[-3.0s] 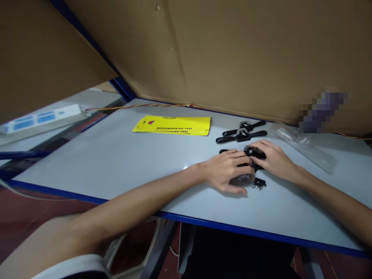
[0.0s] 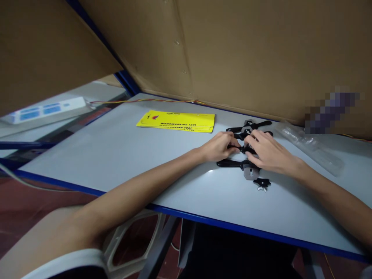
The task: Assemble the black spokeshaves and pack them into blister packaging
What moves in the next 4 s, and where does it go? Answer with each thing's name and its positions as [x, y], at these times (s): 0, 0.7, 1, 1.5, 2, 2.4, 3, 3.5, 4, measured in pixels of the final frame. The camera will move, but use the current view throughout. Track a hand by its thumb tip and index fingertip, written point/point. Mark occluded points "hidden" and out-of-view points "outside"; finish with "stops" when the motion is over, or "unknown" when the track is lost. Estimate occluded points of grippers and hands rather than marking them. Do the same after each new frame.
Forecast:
left hand: [238, 149]/[240, 150] [238, 149]/[240, 150] [239, 150]/[241, 151] [231, 136]/[236, 133] [231, 137]/[236, 136] [231, 137]/[236, 139] [233, 140]/[237, 141] stops
right hand: [252, 149]/[249, 152] [252, 149]/[242, 143] [250, 139]/[246, 142] [250, 135]/[246, 133] [251, 137]/[247, 136] [258, 138]/[250, 143] [246, 138]/[246, 139] [253, 138]/[250, 142] [254, 141]/[250, 141]

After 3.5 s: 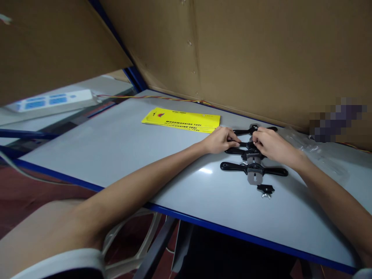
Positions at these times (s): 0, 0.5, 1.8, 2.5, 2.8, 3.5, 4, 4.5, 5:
left hand: [238, 144]/[241, 144] [238, 144]/[241, 143] [237, 144]/[240, 143] [237, 144]/[239, 144] [237, 144]/[239, 144] [237, 143]/[240, 143] [238, 131]/[240, 131] [235, 133]/[238, 134] [236, 134]/[238, 134]
right hand: [258, 142]/[254, 146] [258, 145]/[254, 145] [259, 143]/[255, 146] [257, 143]/[252, 143] [259, 145]/[252, 145] [255, 145]/[253, 146] [258, 128]/[256, 123] [256, 132]/[249, 135] [257, 131]/[253, 131]

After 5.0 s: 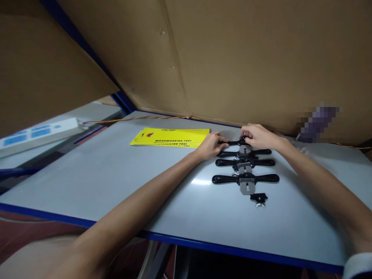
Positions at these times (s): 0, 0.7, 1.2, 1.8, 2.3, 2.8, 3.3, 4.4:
slotted steel blade: [247, 188] [247, 188] [247, 188] [247, 188] [247, 188] [247, 188] [248, 187] [246, 174]
left hand: [228, 144]/[230, 144] [227, 144]/[230, 143] [227, 144]/[229, 143] [227, 144]/[229, 144] [227, 144]/[229, 143] [228, 140]/[230, 140] [245, 196]/[250, 185] [245, 185]/[244, 169]
right hand: [247, 139]/[243, 140] [246, 141]/[243, 142] [245, 139]/[242, 140] [245, 139]/[243, 140] [250, 138]/[243, 137] [257, 131]/[254, 133] [259, 201]/[260, 194] [258, 172]/[255, 182]

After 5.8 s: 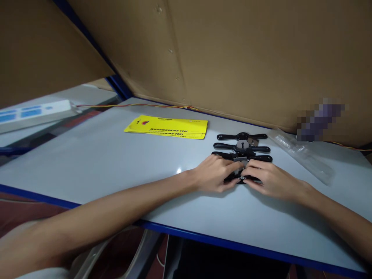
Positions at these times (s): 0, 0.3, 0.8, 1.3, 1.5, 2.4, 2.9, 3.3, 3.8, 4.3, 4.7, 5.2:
right hand: [245, 179]/[242, 181] [249, 176]/[248, 182] [246, 177]/[245, 183] [246, 175]/[248, 183] [245, 181]/[249, 188] [248, 174]/[246, 179] [242, 178]/[245, 177] [240, 178]/[244, 178] [247, 175]/[251, 179] [238, 178]/[246, 174] [246, 174]/[250, 179] [245, 176]/[247, 176]

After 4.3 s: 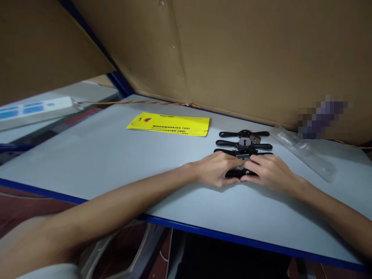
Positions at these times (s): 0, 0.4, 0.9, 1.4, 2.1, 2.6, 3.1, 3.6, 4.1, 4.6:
black spokeshave: [242, 174] [244, 177] [243, 177] [241, 177] [242, 177] [242, 180] [247, 182] [246, 186] [246, 184] [248, 177]
left hand: [239, 180]/[241, 172] [238, 181]/[246, 168] [241, 180]/[242, 172] [239, 179]/[239, 173] [241, 181]/[244, 171] [242, 186]/[244, 174] [237, 185]/[243, 173] [237, 187]/[242, 179] [236, 189]/[239, 172] [226, 173]/[224, 175]
right hand: [241, 174]/[248, 171] [249, 171]/[253, 176] [248, 173]/[249, 173] [245, 172]/[247, 172] [247, 176]/[251, 176] [245, 176]/[251, 180] [257, 177]/[246, 179] [245, 182]/[246, 182] [279, 147]/[282, 146] [300, 141]/[300, 141]

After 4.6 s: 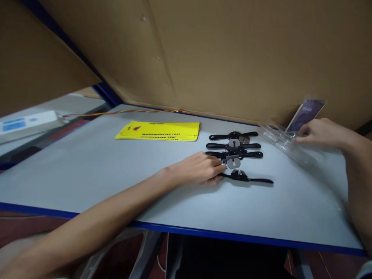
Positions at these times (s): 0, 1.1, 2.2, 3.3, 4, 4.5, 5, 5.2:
black spokeshave: [239, 177] hidden [266, 179] [268, 175] [255, 188] [250, 205] [254, 195] [259, 186]
clear plastic blister shell: [289, 145] hidden [267, 181] [268, 177] [258, 192] [256, 210] [260, 202] [262, 192]
yellow and white backing card: [159, 130] [161, 129] [192, 157] [186, 172] [208, 171] [205, 190] [218, 178] [216, 182]
left hand: [218, 174]/[216, 176] [189, 127]/[182, 123] [227, 178]/[237, 157] [228, 169]/[232, 155] [251, 192]/[237, 171] [255, 185]/[252, 171] [201, 168]/[190, 148] [195, 166]/[181, 168]

